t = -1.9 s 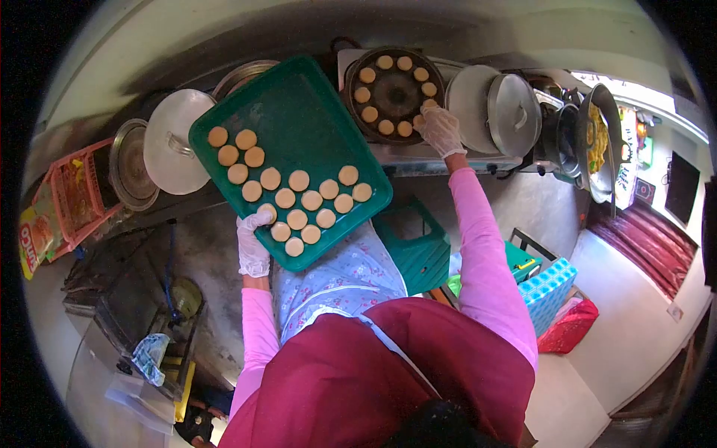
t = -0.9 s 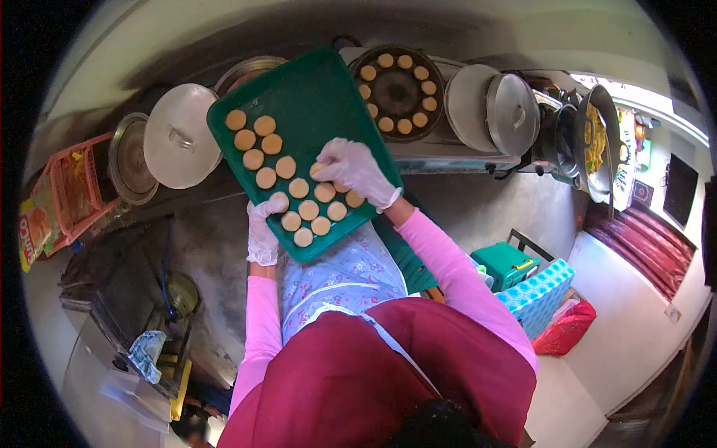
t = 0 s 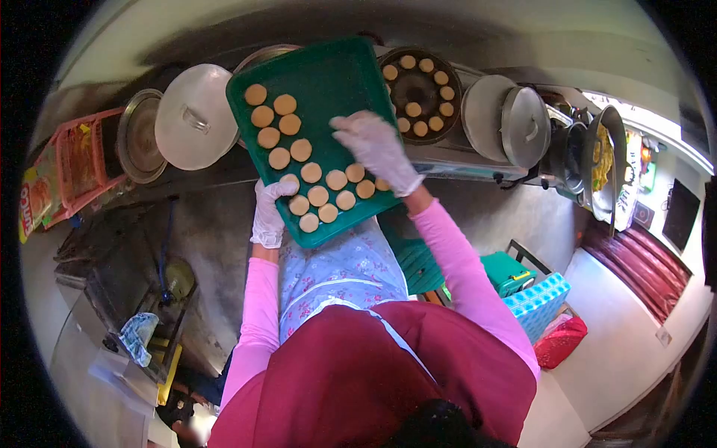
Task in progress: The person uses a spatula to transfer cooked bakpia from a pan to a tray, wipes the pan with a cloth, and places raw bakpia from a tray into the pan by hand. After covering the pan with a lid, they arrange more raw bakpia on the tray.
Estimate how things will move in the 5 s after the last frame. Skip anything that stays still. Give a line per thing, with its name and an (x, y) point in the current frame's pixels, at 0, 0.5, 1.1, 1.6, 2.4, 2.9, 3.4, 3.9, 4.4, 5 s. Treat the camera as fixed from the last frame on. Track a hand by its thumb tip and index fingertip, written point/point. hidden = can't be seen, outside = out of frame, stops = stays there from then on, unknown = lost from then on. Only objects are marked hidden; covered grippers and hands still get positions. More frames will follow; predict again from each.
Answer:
green plastic tray: (319, 140) (315, 140) (310, 138) (327, 137) (317, 138) (338, 139) (329, 140) (334, 133) (357, 148) (324, 141)
round raw bakpia: (300, 149) (329, 126) (405, 89) stops
round raw bakpia: (289, 124) (286, 127) (278, 126) (293, 128) (375, 92) (421, 79) stops
round raw bakpia: (285, 104) (281, 108) (273, 107) (289, 103) (283, 105) (318, 110) (431, 94) stops
round raw bakpia: (255, 94) (252, 99) (244, 100) (260, 94) (254, 95) (277, 91) (265, 93) (274, 81) (299, 92) (437, 105)
round raw bakpia: (262, 115) (259, 121) (251, 120) (267, 115) (260, 116) (282, 113) (271, 116) (279, 102) (304, 115) (263, 121)
round raw bakpia: (268, 137) (265, 141) (259, 141) (274, 136) (266, 137) (287, 135) (275, 137) (283, 125) (308, 136) (269, 142)
round raw bakpia: (355, 172) (354, 174) (347, 171) (363, 169) (352, 171) (369, 178) (362, 175) (367, 167) (363, 171) (357, 176)
round raw bakpia: hidden hidden (368, 160) (382, 160) (373, 162) (378, 164) (384, 166) hidden hidden (379, 166)
round raw bakpia: (383, 184) (381, 181) (378, 179) (392, 179) (381, 181) (386, 183) (391, 185) (398, 182) (405, 179) (388, 186)
round raw bakpia: (336, 179) (334, 182) (329, 179) (331, 179) (333, 179) (350, 184) (343, 181) (349, 173) (363, 191) (339, 184)
round raw bakpia: (310, 172) (309, 175) (303, 173) (315, 172) (308, 172) (327, 174) (317, 173) (324, 163) (343, 178) (313, 177)
round raw bakpia: (279, 158) (276, 161) (270, 160) (284, 156) (277, 158) (295, 157) (285, 157) (293, 147) (315, 158) (279, 163)
round raw bakpia: (289, 183) (287, 185) (282, 185) (295, 181) (286, 182) (304, 182) (295, 183) (301, 172) (320, 183) (291, 187)
left hand: (291, 186)/(293, 162) (286, 189)/(287, 167) (283, 187)/(282, 163) (295, 185)/(296, 162) (287, 186)/(289, 164) (305, 186)/(307, 164) (297, 186)/(296, 162) (305, 175)/(306, 152) (323, 186)/(327, 166) (292, 192)/(291, 167)
right hand: (341, 139)/(340, 123) (334, 130)/(344, 120) (407, 80)/(414, 73) (288, 134)/(300, 123) (399, 72)/(400, 66) (316, 113)/(323, 101) (431, 92)/(438, 91) (357, 146)/(354, 134) (294, 101)/(306, 85) (435, 104)/(443, 103)

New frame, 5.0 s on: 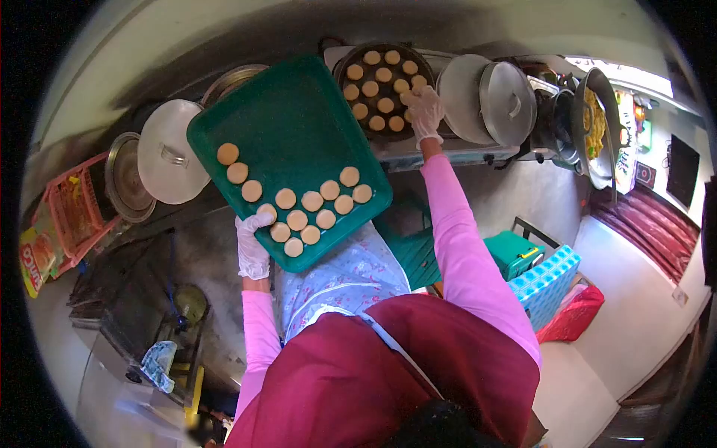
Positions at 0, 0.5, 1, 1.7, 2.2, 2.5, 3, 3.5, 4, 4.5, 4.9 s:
green plastic tray: (290, 160) (290, 161) (289, 163) (288, 163) (314, 159) (284, 170) (240, 214) (236, 220) (235, 222) (229, 223) (203, 222)
round metal lid: (509, 104) (509, 104) (509, 104) (509, 104) (509, 104) (504, 101) (467, 83) (369, 92) (376, 91) (380, 90) (387, 91)
round raw bakpia: (408, 97) hidden hidden hidden (307, 156) (272, 170) (225, 214) (220, 219) (220, 222) (220, 221) (206, 211)
round raw bakpia: (227, 153) (228, 154) (227, 159) (227, 159) (248, 146) (214, 173) (183, 236) (183, 246) (184, 249) (178, 245) (160, 227)
round raw bakpia: (237, 172) (238, 173) (237, 176) (237, 177) (256, 167) (226, 191) (197, 249) (197, 256) (198, 259) (192, 256) (172, 241)
round raw bakpia: (329, 189) (331, 187) (328, 190) (327, 191) (349, 197) (323, 202) (280, 225) (273, 224) (273, 225) (272, 231) (246, 238)
round raw bakpia: (350, 176) (350, 175) (347, 176) (346, 177) (372, 187) (345, 186) (292, 202) (283, 200) (283, 202) (283, 210) (250, 223)
round raw bakpia: (362, 194) (363, 191) (361, 192) (359, 193) (383, 205) (362, 205) (316, 213) (307, 207) (307, 209) (303, 220) (269, 234)
round raw bakpia: (313, 200) (314, 199) (311, 200) (311, 202) (330, 206) (304, 215) (268, 243) (264, 243) (264, 244) (262, 248) (235, 250)
round raw bakpia: (286, 198) (287, 197) (285, 200) (285, 201) (303, 200) (276, 213) (244, 252) (242, 254) (242, 256) (239, 257) (214, 252)
round raw bakpia: (251, 190) (252, 190) (251, 193) (251, 194) (269, 187) (242, 208) (215, 257) (214, 262) (216, 265) (210, 264) (187, 253)
round raw bakpia: (267, 212) (268, 212) (267, 215) (267, 215) (282, 211) (260, 228) (237, 270) (237, 273) (238, 275) (231, 275) (205, 268)
round raw bakpia: (344, 204) (345, 203) (342, 204) (342, 205) (363, 214) (341, 216) (302, 233) (295, 229) (295, 230) (291, 238) (262, 247)
left hand: (267, 217)/(265, 191) (266, 217)/(263, 192) (266, 219)/(264, 193) (267, 218)/(262, 193) (278, 218)/(278, 190) (254, 237)/(256, 209) (232, 278)/(231, 251) (231, 281)/(228, 260) (232, 282)/(228, 259) (227, 283)/(227, 261) (203, 274)/(201, 252)
right hand: (406, 96)/(414, 94) (402, 88)/(406, 83) (405, 101)/(409, 99) (395, 108)/(396, 103) (386, 117)/(384, 103) (506, 98)/(512, 108) (472, 91)/(479, 92) (367, 100)/(378, 99) (376, 96)/(378, 93) (358, 99)/(365, 90) (207, 210)/(197, 199)

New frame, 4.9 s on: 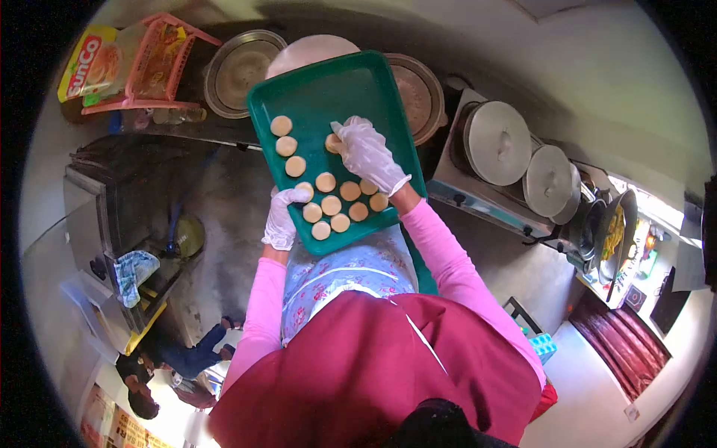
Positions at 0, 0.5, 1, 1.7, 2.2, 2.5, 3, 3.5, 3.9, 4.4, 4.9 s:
green plastic tray: (334, 149) (279, 147) (285, 145) (312, 147) (290, 140) (293, 134) (306, 132) (287, 133) (286, 128) (293, 119) (275, 123)
round raw bakpia: (334, 143) (398, 116) (390, 133) stops
round raw bakpia: (281, 125) (222, 131) (233, 126) (260, 118) (413, 130) stops
round raw bakpia: (286, 146) (227, 149) (238, 145) (263, 137) (240, 138) (245, 131) (263, 127) (422, 111) stops
round raw bakpia: (369, 186) (307, 181) (314, 179) (315, 176) (315, 173) (319, 168) (333, 165) (313, 166) (314, 160) (323, 159) (420, 94)
round raw bakpia: (374, 178) (328, 172) (332, 170) (355, 176) (336, 165) (340, 160) (349, 160) (333, 157) (333, 150) (328, 147) (322, 144)
round raw bakpia: (386, 195) (337, 190) (341, 188) (362, 194) (344, 183) (346, 178) (355, 180) (341, 174) (341, 168) (336, 164) (331, 159)
round raw bakpia: (350, 190) (288, 188) (295, 185) (314, 187) (296, 178) (300, 174) (297, 172) (295, 171) (296, 165) (303, 157) (286, 161)
round raw bakpia: (325, 181) (263, 181) (272, 177) (293, 175) (273, 170) (278, 164) (291, 162) (272, 164) (274, 158) (282, 149) (263, 155)
round raw bakpia: (295, 166) (236, 168) (245, 163) (269, 157) (247, 156) (251, 149) (265, 144) (245, 149) (247, 144) (255, 133) (236, 143)
round raw bakpia: (304, 190) (246, 190) (253, 185) (274, 181) (255, 178) (258, 172) (272, 165) (252, 171) (254, 166) (262, 156) (245, 164)
round raw bakpia: (379, 202) (317, 198) (323, 196) (324, 192) (324, 189) (328, 185) (325, 184) (323, 182) (324, 175) (319, 172) (313, 169)
left hand: (302, 195)/(306, 175) (241, 193)/(248, 171) (252, 189)/(256, 170) (268, 184)/(275, 170) (250, 179)/(256, 161) (252, 175)/(257, 159) (269, 167)/(280, 147) (249, 173)/(253, 157) (252, 169)/(257, 151) (260, 159)/(267, 142) (242, 166)/(247, 148)
right hand: (340, 142)/(335, 128) (394, 116)/(401, 110) (386, 115)/(390, 109) (259, 120)/(268, 112) (414, 130)/(417, 121) (415, 115)/(413, 106) (260, 129)/(266, 115) (419, 108)/(429, 102) (421, 101)/(425, 93) (332, 164)/(325, 149) (418, 94)/(425, 89)

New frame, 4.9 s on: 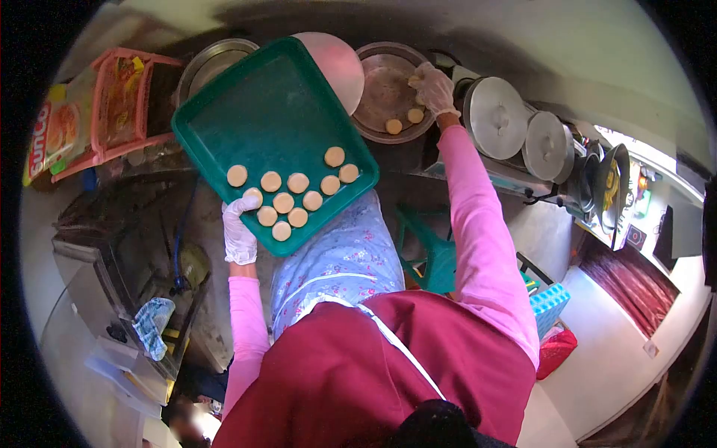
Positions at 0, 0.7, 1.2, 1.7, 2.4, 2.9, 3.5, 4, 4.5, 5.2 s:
green plastic tray: (276, 143) (289, 132) (268, 150) (266, 150) (271, 138) (264, 140) (264, 142) (265, 143) (259, 146) (278, 143)
round raw bakpia: (334, 157) (350, 149) (389, 105) (368, 121) stops
round raw bakpia: (348, 172) (344, 176) (341, 178) (340, 170) (347, 163) (406, 69) stops
round raw bakpia: (298, 183) (311, 170) (290, 189) (287, 184) (295, 175) (288, 176) (291, 175) (315, 145) (389, 61) (386, 62)
round raw bakpia: (271, 181) (286, 166) (265, 188) (264, 184) (270, 175) (262, 179) (269, 176) (267, 179) (259, 185) (281, 185)
round raw bakpia: (236, 175) (251, 157) (231, 183) (229, 182) (235, 171) (227, 178) (234, 174) (232, 178) (224, 186) (241, 176)
round raw bakpia: (253, 196) (266, 179) (247, 203) (247, 200) (252, 191) (246, 196) (252, 193) (251, 197) (244, 203) (260, 195)
round raw bakpia: (329, 185) (345, 175) (322, 189) (323, 183) (329, 176) (324, 174) (327, 173) (329, 174) (319, 175) hidden
left hand: (252, 200)/(249, 177) (266, 183)/(264, 161) (246, 207)/(244, 183) (246, 205)/(243, 183) (252, 194)/(250, 171) (244, 201)/(242, 180) (251, 197)/(247, 178) (247, 201)/(247, 181) (241, 208)/(238, 187) (259, 200)/(260, 178)
right hand: (413, 81)/(419, 75) (360, 147)/(340, 129) (385, 107)/(392, 98) (393, 98)/(399, 88) (358, 166)/(358, 163) (403, 68)/(405, 59) (318, 133)/(305, 121) (316, 152)/(318, 131) (390, 57)/(394, 56) (286, 189)/(282, 175)

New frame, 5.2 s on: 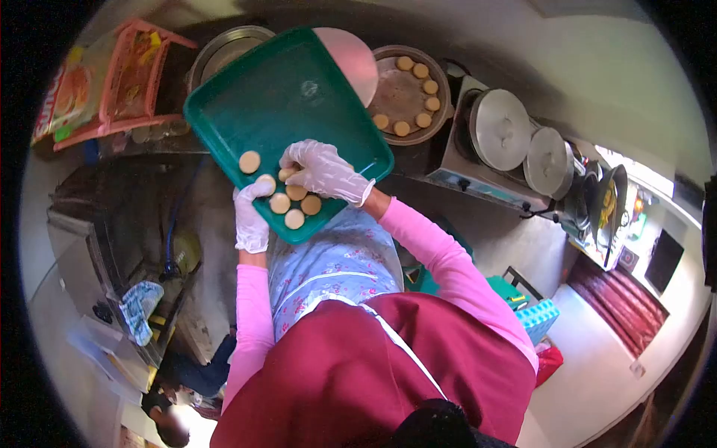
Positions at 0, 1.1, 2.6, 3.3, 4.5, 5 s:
green plastic tray: (289, 132) (271, 138) (281, 134) (279, 132) (297, 139) (275, 144)
round raw bakpia: (288, 175) (382, 64) stops
round raw bakpia: (249, 161) (234, 173) (241, 167) (239, 164) (258, 175) hidden
round raw bakpia: (266, 183) (251, 192) (258, 187) (256, 184) hidden (252, 199)
round raw bakpia: hidden (329, 174) (337, 173) (335, 169) (350, 182) (330, 182)
left hand: (265, 187)/(267, 166) (248, 196)/(246, 177) (254, 193)/(252, 170) (253, 189)/(249, 166) (267, 195)/(270, 174) (247, 204)/(249, 183)
right hand: (292, 179)/(290, 165) (391, 70)/(389, 64) (398, 64)/(406, 65) (403, 65)/(410, 61) (260, 182)/(264, 168) (386, 86)/(393, 83)

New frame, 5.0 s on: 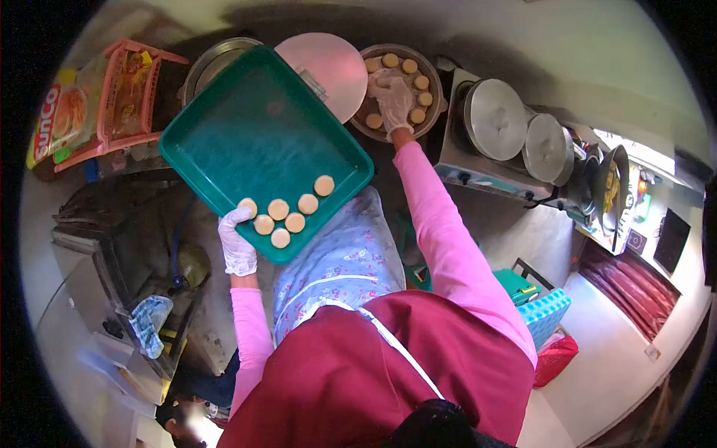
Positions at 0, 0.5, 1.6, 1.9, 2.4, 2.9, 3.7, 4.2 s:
round raw bakpia: (248, 207) (250, 199) (387, 106) (367, 102) (364, 101) stops
left hand: (244, 213)/(245, 192) (249, 204)/(250, 187) (243, 222)/(242, 201) (243, 219)/(242, 200) (244, 220)/(244, 214) (241, 220)/(241, 218) (244, 207)/(244, 196) (243, 205)/(244, 189)
right hand: (374, 85)/(381, 81) (383, 83)/(387, 77) (383, 102)/(392, 96) (359, 108)/(361, 99) (356, 107)/(360, 98) (365, 92)/(368, 88) (380, 112)/(381, 107) (370, 108)/(375, 103)

